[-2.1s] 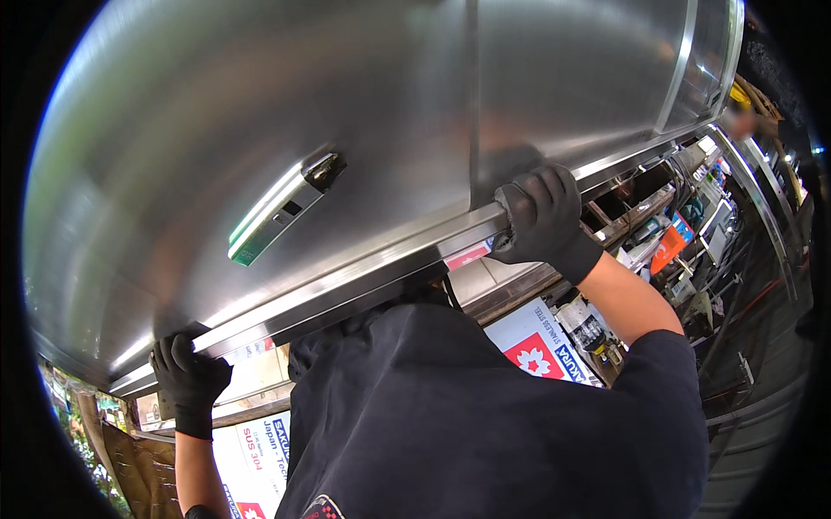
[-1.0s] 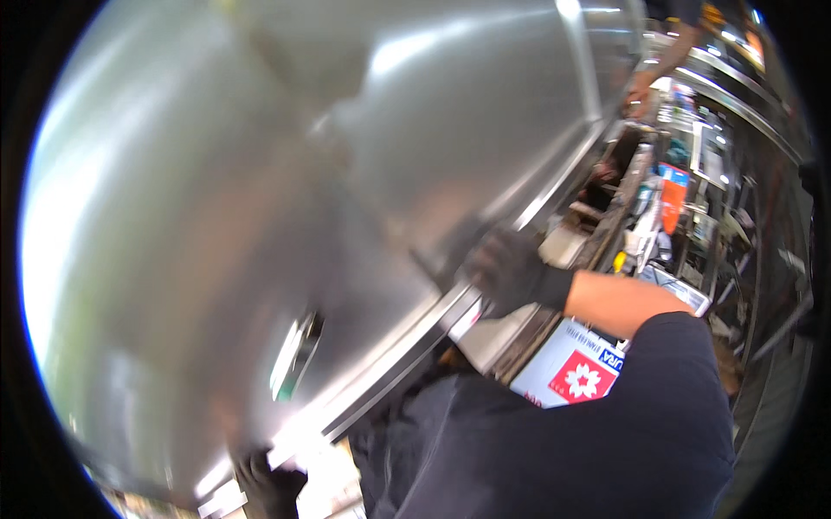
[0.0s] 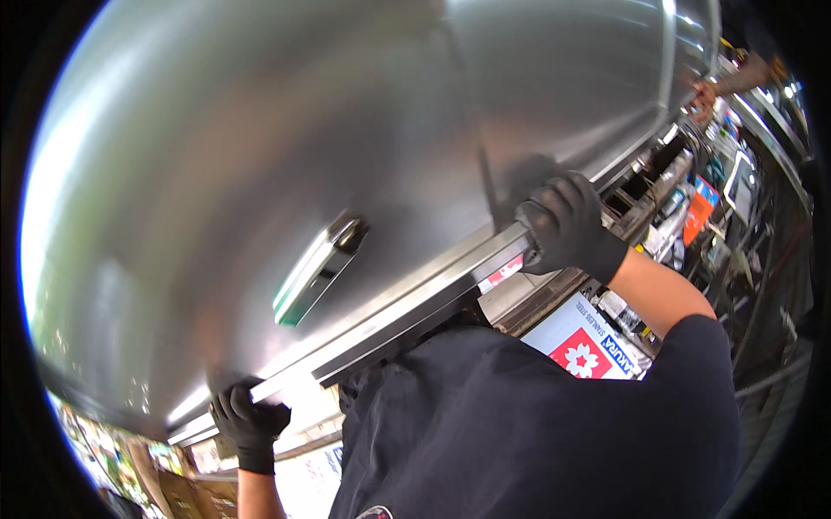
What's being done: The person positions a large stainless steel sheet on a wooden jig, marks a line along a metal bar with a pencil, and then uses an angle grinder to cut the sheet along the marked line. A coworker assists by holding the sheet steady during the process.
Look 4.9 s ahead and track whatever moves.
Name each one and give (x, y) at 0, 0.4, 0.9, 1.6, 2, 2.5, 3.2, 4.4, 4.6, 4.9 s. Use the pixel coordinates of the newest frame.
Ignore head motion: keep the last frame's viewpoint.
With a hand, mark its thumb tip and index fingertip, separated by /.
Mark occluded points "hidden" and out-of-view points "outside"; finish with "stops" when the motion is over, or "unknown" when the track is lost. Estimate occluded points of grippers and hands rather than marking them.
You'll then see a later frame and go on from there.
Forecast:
long stainless steel square bar: (608, 179) (577, 185) (610, 169) (580, 126) (561, 104) (551, 98) (552, 115) (593, 163) stops
left hand: (267, 392)/(246, 384) (272, 393)/(250, 390) (271, 390)/(252, 377) (259, 342)/(210, 328) (249, 302)/(214, 300) (293, 277)/(262, 278) (339, 277)/(299, 283) (271, 384)/(230, 366) (256, 388)/(240, 367) (245, 381)/(230, 372)
right hand: (514, 246)/(524, 208) (532, 239)/(543, 192) (510, 245)/(517, 199) (462, 225)/(468, 168) (446, 222)/(446, 192) (441, 231)/(426, 213) (450, 234)/(444, 179) (491, 248)/(476, 214) (495, 258)/(475, 219) (494, 261)/(480, 220)

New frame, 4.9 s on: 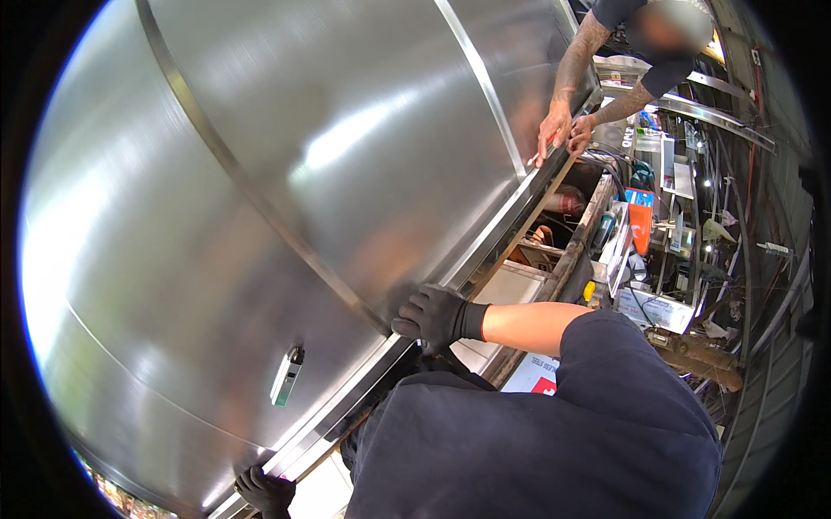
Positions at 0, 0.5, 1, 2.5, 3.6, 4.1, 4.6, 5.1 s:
long stainless steel square bar: (480, 252) (481, 247) (482, 247) (462, 271) (474, 242) (475, 244) (470, 259) (467, 267)
left hand: (268, 471)/(255, 463) (267, 474)/(257, 469) (265, 473)/(256, 467) (276, 467)/(266, 461) (288, 452)/(261, 449) (293, 451)/(261, 448) (272, 455)/(249, 449) (287, 457)/(259, 455)
right hand: (422, 349)/(396, 325) (420, 345)/(395, 323) (421, 347)/(397, 324) (433, 317)/(417, 288) (408, 334)/(387, 313) (408, 332)/(386, 310) (414, 326)/(400, 298) (426, 319)/(408, 292)

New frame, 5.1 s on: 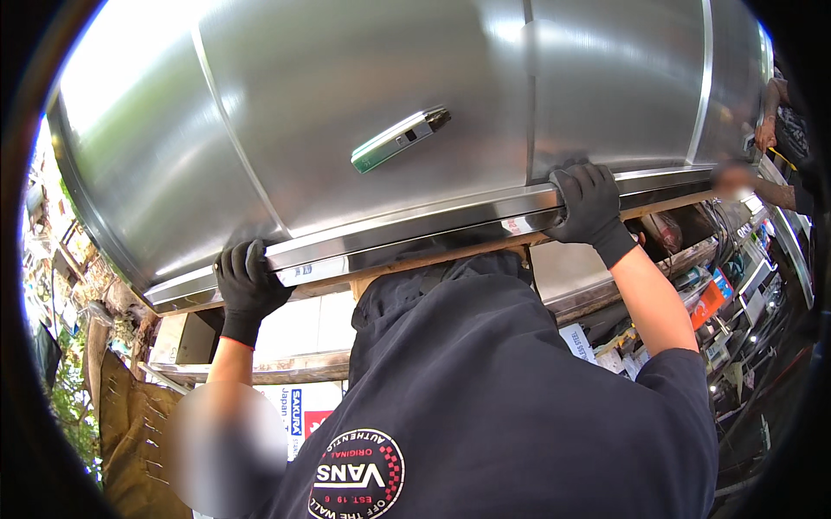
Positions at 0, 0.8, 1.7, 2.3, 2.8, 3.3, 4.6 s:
long stainless steel square bar: (636, 183) (637, 178) (637, 180) (625, 184) (622, 177) (557, 162) (611, 176)
left hand: (287, 262)/(261, 239) (261, 265)/(258, 246) (274, 271)/(274, 240) (281, 263)/(258, 234) (286, 256)/(253, 228) (391, 223)/(340, 207) (598, 190)/(610, 155)
right hand: (545, 212)/(554, 171) (545, 214)/(559, 182) (554, 216)/(558, 193) (526, 217)/(534, 170) (526, 213)/(535, 160) (737, 123)/(749, 120) (736, 139)/(729, 134)

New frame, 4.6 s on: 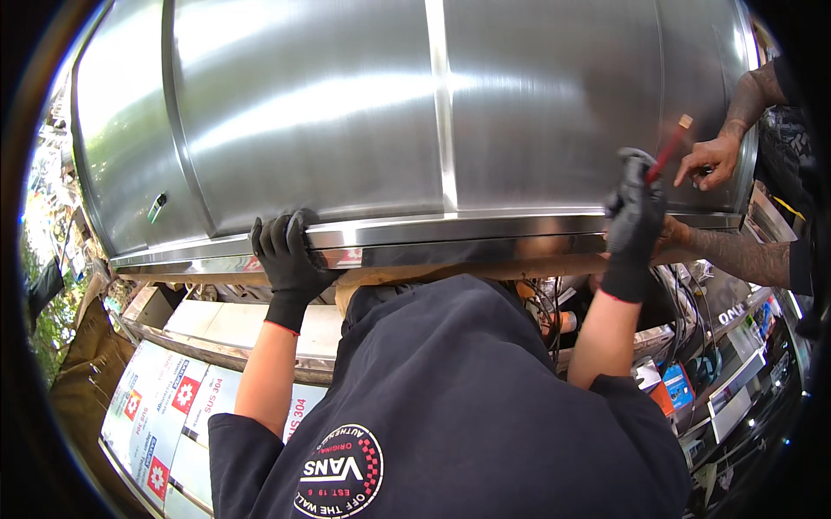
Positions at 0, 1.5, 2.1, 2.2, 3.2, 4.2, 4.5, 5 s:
red pencil: (666, 153) (523, 196) (498, 210) (499, 209) (569, 243) (532, 242) (399, 248) (252, 246)
long stainless steel square bar: (340, 235) (323, 236) (322, 243) (323, 243) (302, 255) (293, 255) (300, 230) (311, 243)
left hand: (336, 249)/(302, 212) (415, 254)/(406, 203) (415, 255)/(406, 208) (415, 253)/(406, 206) (399, 244)/(394, 191) (399, 238)/(381, 186) (375, 250)/(355, 194) (193, 248)/(161, 225)
right hand: (634, 159)/(622, 153) (499, 200)/(494, 192) (479, 210)/(480, 199) (480, 208)/(481, 196) (525, 237)/(559, 205) (491, 239)/(509, 212) (383, 238)/(386, 223) (291, 234)/(267, 205)

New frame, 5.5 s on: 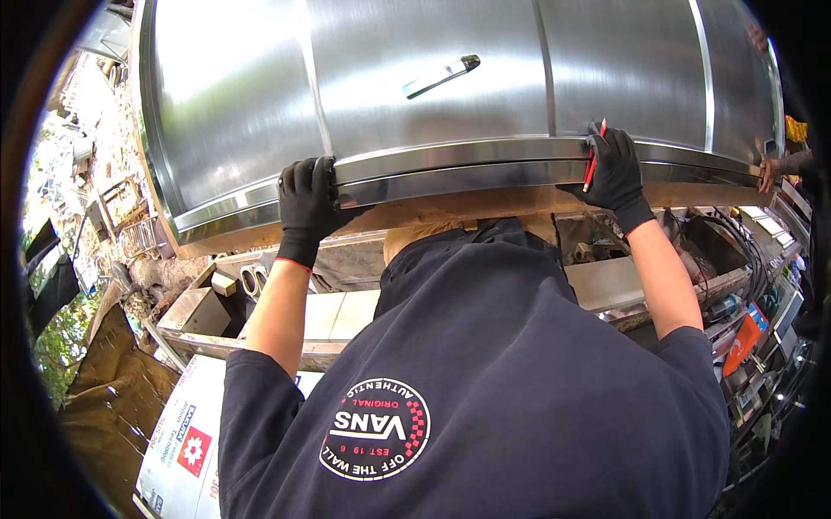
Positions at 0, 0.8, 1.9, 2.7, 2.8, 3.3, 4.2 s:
red pencil: (595, 156) (405, 144) (377, 143) (378, 146) (383, 145) (419, 140) (541, 129)
long stainless steel square bar: (652, 154) (650, 154) (635, 151) (633, 154) (633, 158) (647, 150) (649, 151)
left hand: (366, 199)/(332, 157) (370, 187)/(319, 145) (373, 187)/(326, 149) (380, 191)/(329, 151) (379, 191)/(329, 152) (379, 204)/(327, 161) (356, 199)/(311, 168)
right hand: (563, 183)/(591, 127) (382, 149)/(378, 142) (362, 158)/(358, 148) (362, 160)/(360, 149) (366, 159)/(364, 148) (402, 152)/(402, 143) (520, 139)/(522, 133)

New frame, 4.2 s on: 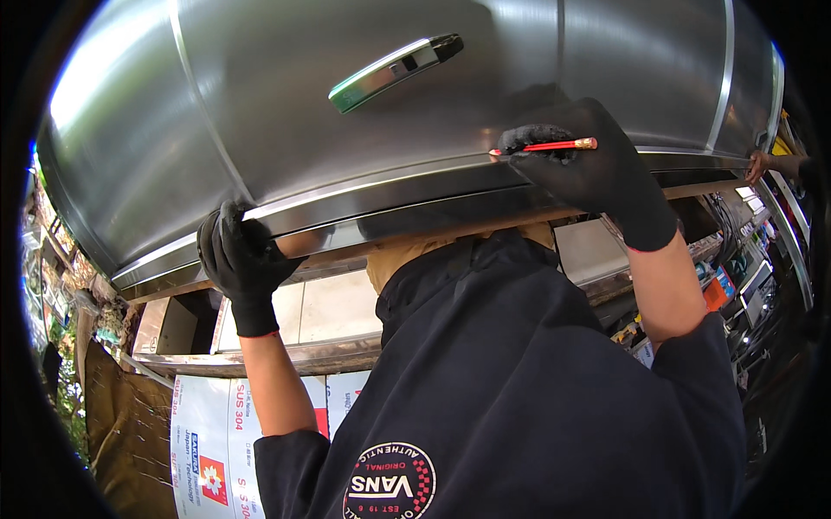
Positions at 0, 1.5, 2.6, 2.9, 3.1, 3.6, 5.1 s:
red pencil: (544, 147) (602, 129) (768, 190) (747, 146) (747, 143) (722, 146) (719, 146)
long stainless steel square bar: (657, 161) (663, 160) (639, 155) (639, 155) (639, 155) (628, 157) (638, 159)
left hand: (298, 223)/(235, 202) (252, 238)/(230, 208) (415, 232)/(326, 178) (624, 232)/(630, 173) (648, 225)/(664, 172) (666, 184)/(682, 152) (669, 170)/(685, 144)
right hand: (514, 160)/(515, 148) (578, 131)/(573, 131) (758, 186)/(753, 181) (746, 147)/(739, 138) (748, 144)/(740, 136) (717, 151)/(712, 143) (715, 151)/(711, 145)

